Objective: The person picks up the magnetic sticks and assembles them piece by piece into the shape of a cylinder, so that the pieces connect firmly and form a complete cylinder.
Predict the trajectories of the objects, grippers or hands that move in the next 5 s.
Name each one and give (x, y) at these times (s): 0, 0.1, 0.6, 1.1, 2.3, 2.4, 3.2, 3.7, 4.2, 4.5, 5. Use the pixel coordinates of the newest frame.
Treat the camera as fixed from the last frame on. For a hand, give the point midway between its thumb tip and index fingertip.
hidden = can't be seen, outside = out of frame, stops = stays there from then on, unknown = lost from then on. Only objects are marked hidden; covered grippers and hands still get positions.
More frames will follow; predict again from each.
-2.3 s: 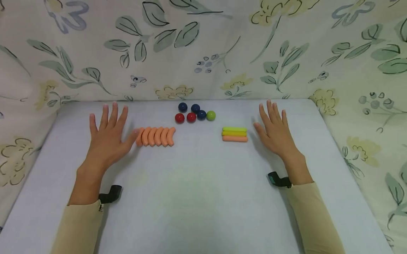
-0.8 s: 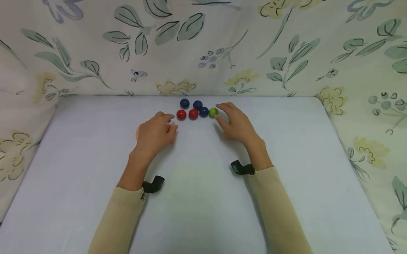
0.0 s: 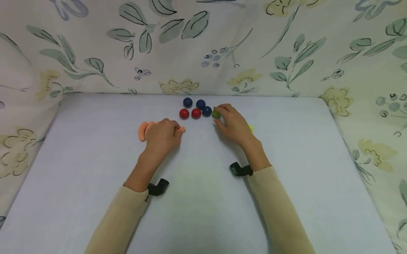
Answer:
green magnetic ball: (216, 114) (217, 114) (216, 118) (215, 119) (205, 126) (204, 127) (201, 132) stops
curved orange magnetic stick: (179, 133) (180, 133) (184, 136) (187, 137) stops
left hand: (180, 130) (182, 130) (185, 137) (189, 138) (194, 134) (194, 133) (192, 134) stops
right hand: (214, 114) (215, 115) (215, 118) (214, 119) (204, 127) (203, 127) (199, 131) (199, 132) (203, 127) (207, 117) (206, 109)

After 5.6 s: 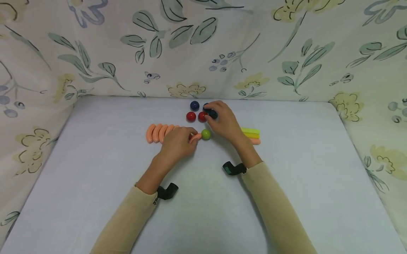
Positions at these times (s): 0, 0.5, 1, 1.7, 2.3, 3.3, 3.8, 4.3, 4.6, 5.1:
red magnetic ball: (202, 117) (202, 117) (201, 121) (202, 126) (203, 152) (201, 154) (207, 154) (209, 154) (213, 155) (216, 154)
curved orange magnetic stick: (194, 138) (194, 138) (194, 138) (194, 138) (196, 138) (196, 141) (198, 144) (199, 145) (201, 146) (202, 149)
left hand: (198, 137) (198, 138) (199, 136) (199, 136) (198, 136) (197, 135) (195, 141) (187, 132) (172, 127) (149, 123)
right hand: (204, 112) (196, 118) (196, 121) (199, 126) (199, 154) (197, 157) (200, 155) (204, 154) (209, 155) (212, 156)

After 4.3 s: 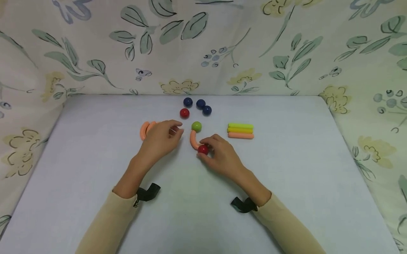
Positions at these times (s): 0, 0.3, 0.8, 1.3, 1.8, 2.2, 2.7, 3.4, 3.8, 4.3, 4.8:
green magnetic ball: (196, 126) (195, 129) (194, 131) (190, 135) (188, 138) (188, 139) (186, 142) stops
red magnetic ball: (203, 150) (207, 151) (210, 150) stops
curved orange magnetic stick: (193, 141) (195, 143) (196, 145) (194, 149) (194, 151) (194, 152) (194, 154) stops
curved orange magnetic stick: (143, 131) (143, 131) (143, 131) (143, 131) (143, 131) (141, 130) (140, 130) (137, 128) (139, 126) (164, 122) (180, 121)
left hand: (180, 128) (165, 124) (142, 121) (142, 126) (142, 129) (141, 130) (140, 129) (140, 125) (142, 120) (168, 115) (182, 117)
right hand: (198, 150) (203, 152) (206, 152) (207, 155) stops

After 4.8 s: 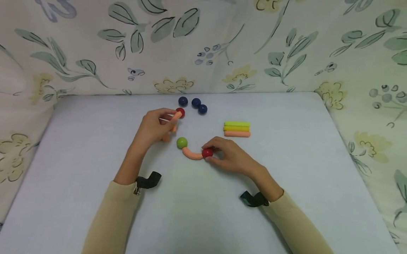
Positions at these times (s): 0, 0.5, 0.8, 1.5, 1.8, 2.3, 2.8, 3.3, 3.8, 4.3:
curved orange magnetic stick: (175, 121) (181, 128) (181, 128) (183, 131) stops
left hand: (177, 117) (183, 123) (184, 124) (186, 129) stops
right hand: (205, 156) (205, 156) (205, 156) (207, 151) (208, 149) (208, 148) (208, 148) (207, 142) (206, 130) (196, 120)

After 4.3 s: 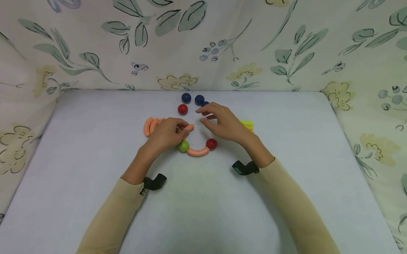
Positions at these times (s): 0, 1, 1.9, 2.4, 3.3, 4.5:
red magnetic ball: (182, 109) (182, 109) (182, 112) (188, 114) (201, 125) (199, 127)
right hand: (199, 117) (188, 110) (179, 113) (185, 115) (198, 125) (197, 127)

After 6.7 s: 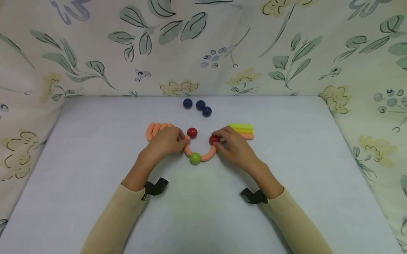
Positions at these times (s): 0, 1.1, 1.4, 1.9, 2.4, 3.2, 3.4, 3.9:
green magnetic ball: (195, 158) (200, 159) (201, 160) (204, 160) (212, 155) (216, 151) stops
red magnetic ball: (214, 140) (214, 137) (214, 138) (213, 135) (203, 131) (198, 131) stops
red magnetic ball: (192, 133) (190, 136) (190, 136) (189, 137) (185, 147) (188, 153) stops
curved orange magnetic stick: (210, 155) (212, 153) (213, 153) (217, 148) (213, 140) (211, 137) stops
curved orange magnetic stick: (187, 148) (190, 152) (189, 152) (191, 153) (196, 159) (202, 160) stops
left hand: (184, 141) (181, 148) (180, 149) (166, 125) (148, 124) (148, 130) stops
right hand: (213, 141) (198, 158) (197, 162) (201, 161) (208, 158) (213, 153) stops

